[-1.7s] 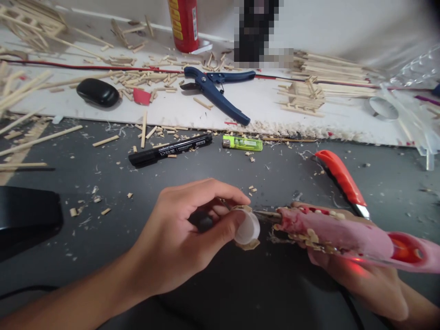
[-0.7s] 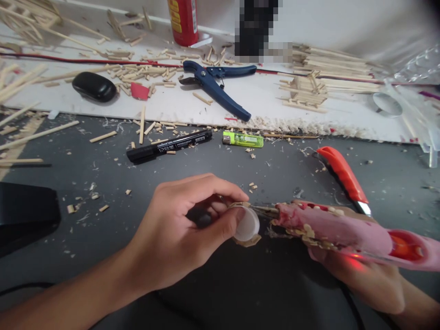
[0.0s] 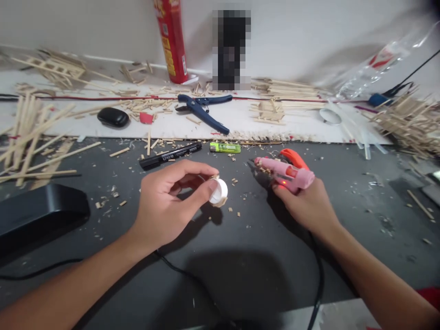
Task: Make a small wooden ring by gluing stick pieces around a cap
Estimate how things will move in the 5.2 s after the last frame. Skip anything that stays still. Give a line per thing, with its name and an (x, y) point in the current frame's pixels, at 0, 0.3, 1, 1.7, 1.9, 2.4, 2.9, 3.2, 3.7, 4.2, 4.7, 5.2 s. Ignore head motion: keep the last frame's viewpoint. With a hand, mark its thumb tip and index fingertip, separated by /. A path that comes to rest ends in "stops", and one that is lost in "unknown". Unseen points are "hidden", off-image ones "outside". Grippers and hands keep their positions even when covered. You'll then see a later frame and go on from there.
white bottle cap with wooden rim: (218, 192) (225, 210) (223, 205) (219, 198) (221, 202) (222, 201) (221, 202) (222, 203) (222, 202) (226, 209) (226, 211) (220, 203)
small wooden stick piece: (239, 214) (239, 214) (236, 211) (234, 188) (237, 188) (227, 194) (225, 194) (225, 195) (226, 194) (231, 199) (232, 203) (225, 193)
left hand: (216, 182)/(216, 175) (217, 195)/(224, 190) (217, 192)/(221, 190) (207, 184)/(214, 184) (210, 187)/(217, 186) (213, 190)/(222, 189) (210, 195)/(224, 191) (211, 197)/(224, 192) (214, 196)/(225, 191) (221, 197)/(233, 198) (220, 200)/(233, 201) (211, 186)/(220, 181)

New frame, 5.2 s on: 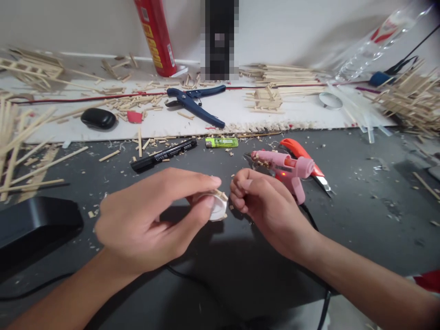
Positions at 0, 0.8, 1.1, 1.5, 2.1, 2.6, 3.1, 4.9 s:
white bottle cap with wooden rim: (218, 206) (213, 202) (221, 197) (223, 194) (210, 187) (211, 191) (220, 196) (187, 163)
pink hot glue gun: (285, 168) (285, 168) (285, 168) (285, 168) (285, 168) (289, 166) (295, 196) (294, 174)
left hand: (207, 187)/(217, 182) (212, 195)/(216, 176) (211, 201)/(218, 175) (220, 203)/(224, 171) (210, 179)/(210, 169) (214, 182)/(212, 175) (218, 187)/(222, 184) (187, 153)/(186, 147)
right hand: (236, 183)/(244, 196) (217, 215)/(215, 204) (221, 203)/(229, 202) (220, 197)/(231, 199) (289, 203)/(323, 226) (271, 178)/(266, 175) (271, 210)/(276, 217) (272, 184)/(272, 178)

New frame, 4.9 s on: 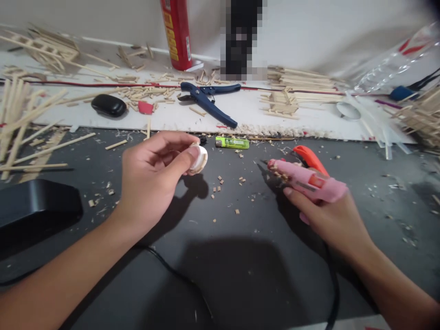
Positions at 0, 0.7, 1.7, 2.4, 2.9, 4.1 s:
white bottle cap with wooden rim: (197, 159) (199, 162) (214, 187) (227, 200) (228, 203) (228, 204)
small wooden stick piece: hidden (211, 195) (255, 186) (240, 191) (235, 193) (233, 194)
left hand: (199, 149)/(199, 142) (203, 151)/(201, 149) (209, 178)/(215, 170) (221, 189)/(230, 187) (225, 189)/(231, 190) (223, 189)/(234, 186)
right hand: (282, 191)/(281, 184) (219, 200)/(212, 205) (250, 191)/(255, 185) (242, 195)/(241, 192) (237, 197)/(241, 197) (233, 197)/(242, 201)

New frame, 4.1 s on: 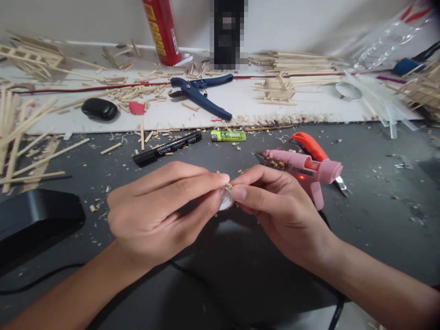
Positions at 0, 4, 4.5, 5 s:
white bottle cap with wooden rim: (225, 198) (226, 193) (198, 159) (192, 156)
pink hot glue gun: (305, 170) (307, 190) (303, 158) (303, 158)
left hand: (219, 184)/(229, 179) (228, 179)/(228, 178) (201, 151)/(198, 149) (194, 147)/(191, 144)
right hand: (229, 190)/(237, 194) (283, 199)/(291, 209) (315, 167)/(327, 143) unknown

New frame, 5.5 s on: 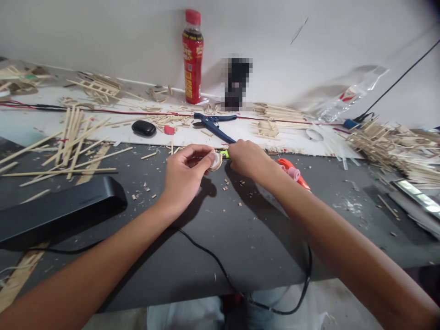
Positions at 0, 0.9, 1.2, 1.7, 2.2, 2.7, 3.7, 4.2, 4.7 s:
white bottle cap with wooden rim: (215, 160) (230, 177) (234, 180) (240, 187) stops
small wooden stick piece: hidden (255, 178) (250, 174) (246, 180) (242, 183) stops
left hand: (218, 155)/(214, 154) (227, 170)/(229, 166) (225, 173)/(233, 170) (230, 179)/(238, 177) (229, 180)/(237, 178) (229, 183)/(240, 179) (230, 180)/(239, 177) (231, 182)/(242, 180) (233, 182)/(243, 182)
right hand: (226, 164)/(229, 157) (254, 181)/(258, 179) (250, 174)/(251, 176) (245, 181)/(248, 181) (242, 183)/(241, 186) (241, 185)/(241, 188) (243, 180)/(244, 183) (241, 181)/(243, 184) (240, 182)/(242, 186)

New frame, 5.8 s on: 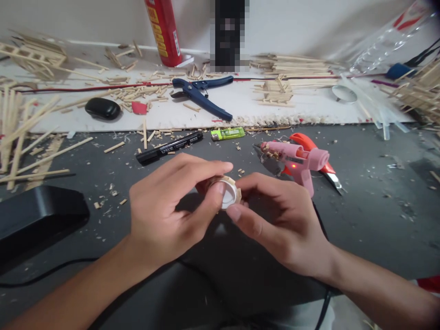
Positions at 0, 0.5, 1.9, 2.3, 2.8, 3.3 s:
white bottle cap with wooden rim: (229, 192) (207, 165) (227, 189) (228, 189) (229, 190) (208, 165)
pink hot glue gun: (297, 159) (297, 159) (303, 190) (300, 188) (295, 184) (298, 162)
left hand: (219, 180)/(231, 171) (203, 153)/(210, 146) (228, 178)/(230, 178) (227, 179)/(231, 180) (228, 179)/(232, 179) (206, 157)/(206, 157)
right hand: (225, 211)/(225, 205) (305, 207)/(330, 219) (285, 206)/(282, 207) (282, 205)/(277, 208) (278, 206)/(274, 202) (291, 171)/(308, 158)

